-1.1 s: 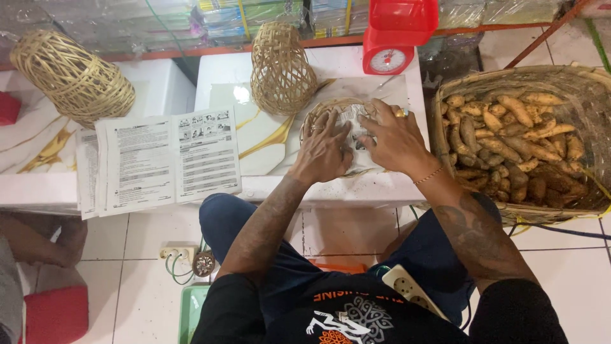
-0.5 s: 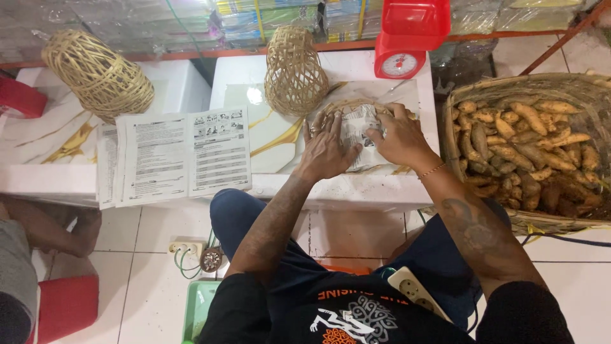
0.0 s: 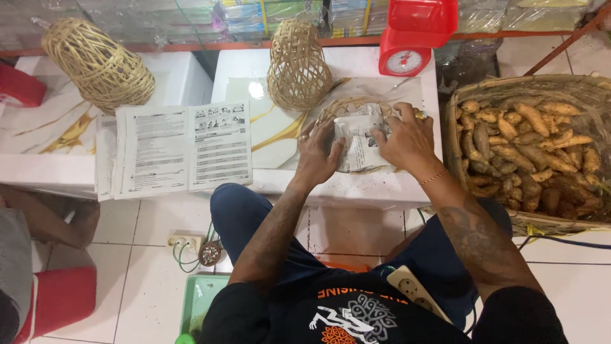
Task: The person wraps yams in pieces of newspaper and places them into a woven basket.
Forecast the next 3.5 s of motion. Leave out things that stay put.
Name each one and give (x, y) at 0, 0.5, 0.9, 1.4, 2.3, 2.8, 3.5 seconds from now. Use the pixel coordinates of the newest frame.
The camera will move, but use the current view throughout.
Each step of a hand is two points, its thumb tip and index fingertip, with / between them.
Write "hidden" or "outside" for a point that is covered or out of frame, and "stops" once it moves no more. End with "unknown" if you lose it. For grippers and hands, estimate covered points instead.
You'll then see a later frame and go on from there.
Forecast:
woven basket lined with newspaper: (358, 137) (354, 140) (354, 139) (355, 139) (354, 140) (315, 130) (263, 36)
stack of woven bamboo baskets: (298, 65) (298, 65) (304, 58) (343, 52) (338, 58) stops
left hand: (342, 143)/(333, 124) (295, 87)/(256, 76) (315, 71)/(269, 57) (350, 66)/(316, 55) (324, 139)/(335, 137) (289, 140)/(301, 132) (259, 48)/(259, 45)
right hand: (374, 135)/(384, 127) (384, 131)/(399, 111) (390, 129)/(386, 123) (391, 129)/(385, 124) (403, 121)/(375, 133) (414, 121)/(386, 125) (383, 135)/(367, 135)

